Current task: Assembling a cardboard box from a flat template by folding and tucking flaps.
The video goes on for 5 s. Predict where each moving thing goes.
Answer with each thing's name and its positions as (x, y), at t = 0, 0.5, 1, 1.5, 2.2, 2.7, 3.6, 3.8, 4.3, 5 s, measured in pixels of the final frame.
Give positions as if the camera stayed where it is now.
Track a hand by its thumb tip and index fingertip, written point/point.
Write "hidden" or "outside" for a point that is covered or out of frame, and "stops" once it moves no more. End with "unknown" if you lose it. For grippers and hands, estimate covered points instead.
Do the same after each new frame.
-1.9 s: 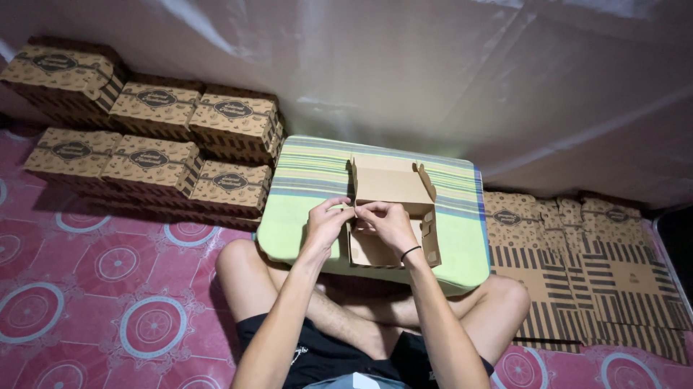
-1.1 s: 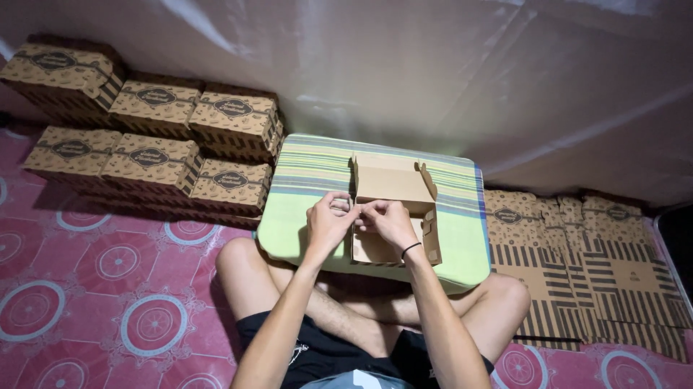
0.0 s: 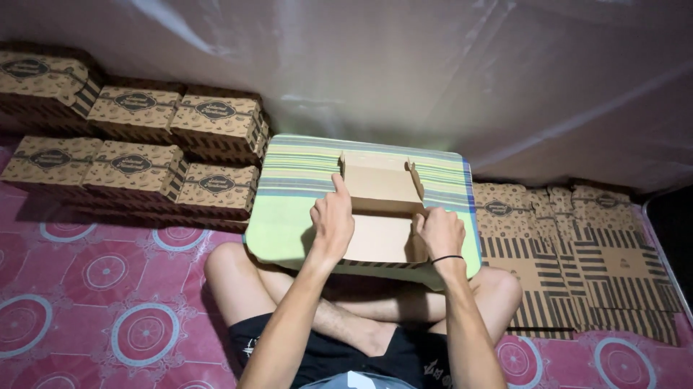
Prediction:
left hand: (342, 208)/(334, 176) (341, 209)/(335, 175) (358, 209)/(337, 171) (352, 179)/(340, 143) (345, 160)/(346, 137) (347, 165)/(349, 143) (347, 167)/(356, 161) (343, 164)/(350, 155) (347, 169)/(356, 160) (341, 172)/(343, 164)
right hand: (420, 215)/(424, 220) (418, 214)/(421, 221) (407, 209)/(423, 205) (429, 196)/(447, 161) (439, 174)/(451, 153) (444, 176)/(457, 152) (449, 178)/(461, 155) (448, 180)/(452, 162) (451, 180)/(453, 168) (448, 181)/(452, 169)

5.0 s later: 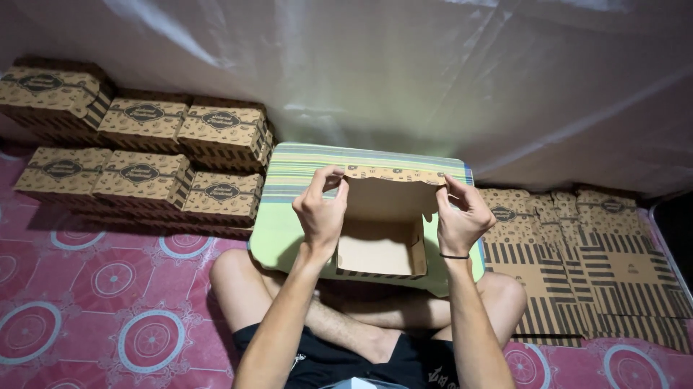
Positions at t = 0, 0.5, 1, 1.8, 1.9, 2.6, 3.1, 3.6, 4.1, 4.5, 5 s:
brown printed cardboard box: (386, 221) (386, 223) (383, 223) (372, 221) (372, 221) (372, 222) (370, 222) (371, 222) (370, 223) (386, 228) (388, 225)
left hand: (340, 180)/(342, 173) (342, 182)/(345, 180) (428, 213)/(421, 197) (417, 188)/(414, 196) (415, 190)/(415, 195) (417, 195)/(418, 192) (418, 194)/(418, 192) (414, 193)/(416, 192) (415, 194)/(412, 188) (367, 192)/(366, 193) (347, 187)/(352, 178)
right hand: (447, 188)/(450, 176) (445, 190)/(453, 178) (437, 191)/(446, 179) (424, 195)/(427, 182) (424, 193)/(426, 184) (428, 191)/(424, 185) (430, 194)/(428, 186) (420, 200)/(424, 188) (416, 197)/(427, 182) (445, 187)/(447, 172) (447, 190)/(449, 174)

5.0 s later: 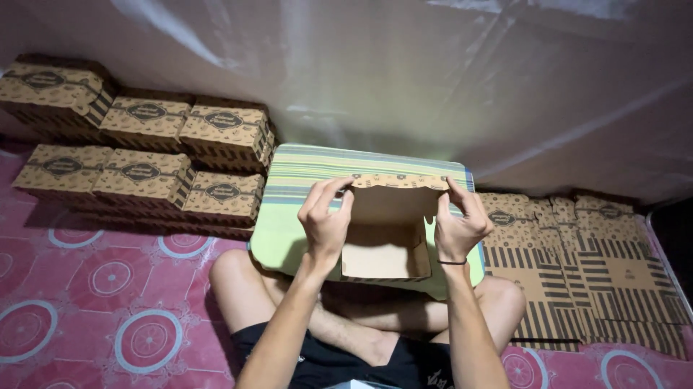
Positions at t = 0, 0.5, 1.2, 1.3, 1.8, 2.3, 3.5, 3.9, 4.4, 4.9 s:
left hand: (349, 188)/(354, 179) (349, 190)/(353, 181) (354, 186)/(348, 177) (359, 186)/(349, 176) (360, 194)/(357, 183) (350, 184)/(344, 172) (358, 187)/(348, 172) (359, 188)/(339, 175) (371, 195)/(363, 184) (360, 187)/(361, 186)
right hand: (449, 193)/(451, 176) (453, 195)/(457, 178) (382, 212)/(381, 203) (374, 206)/(371, 194) (365, 191)/(365, 190) (372, 188)/(369, 189) (367, 196)/(366, 190) (363, 197)/(364, 190) (372, 194)/(369, 189) (375, 192)/(371, 184)

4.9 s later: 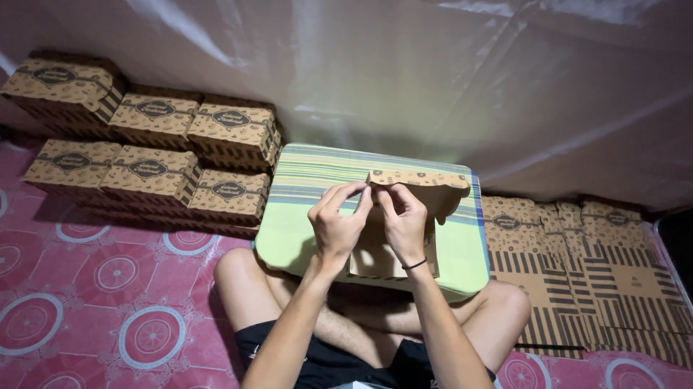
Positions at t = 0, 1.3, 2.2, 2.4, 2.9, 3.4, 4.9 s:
brown printed cardboard box: (398, 225) (395, 226) (394, 226) (395, 228) (395, 228) (393, 228) (388, 241)
left hand: (367, 189)/(368, 188) (349, 189)/(356, 179) (349, 188)/(355, 176) (351, 186)/(356, 174) (353, 188)/(357, 179) (349, 192)/(353, 178) (333, 246)/(340, 213)
right hand: (381, 195)/(377, 186) (452, 200)/(459, 186) (453, 197)/(455, 186) (455, 198)/(457, 185) (457, 200)/(457, 186) (451, 205)/(447, 198) (437, 248)/(434, 219)

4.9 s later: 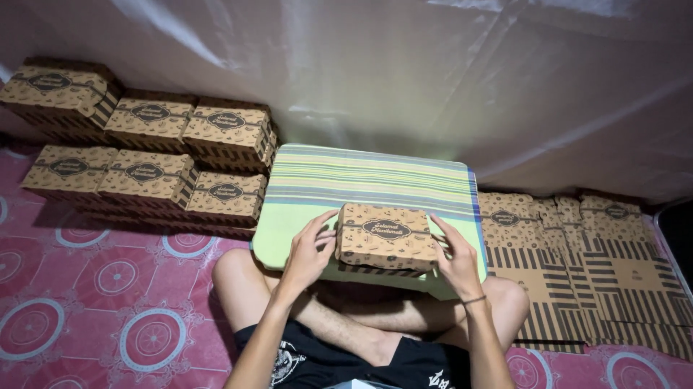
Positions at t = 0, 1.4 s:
brown printed cardboard box: (386, 238) (382, 198)
left hand: (331, 243)/(337, 210) (338, 220)/(339, 200)
right hand: (435, 243)/(431, 214) (423, 227)/(424, 205)

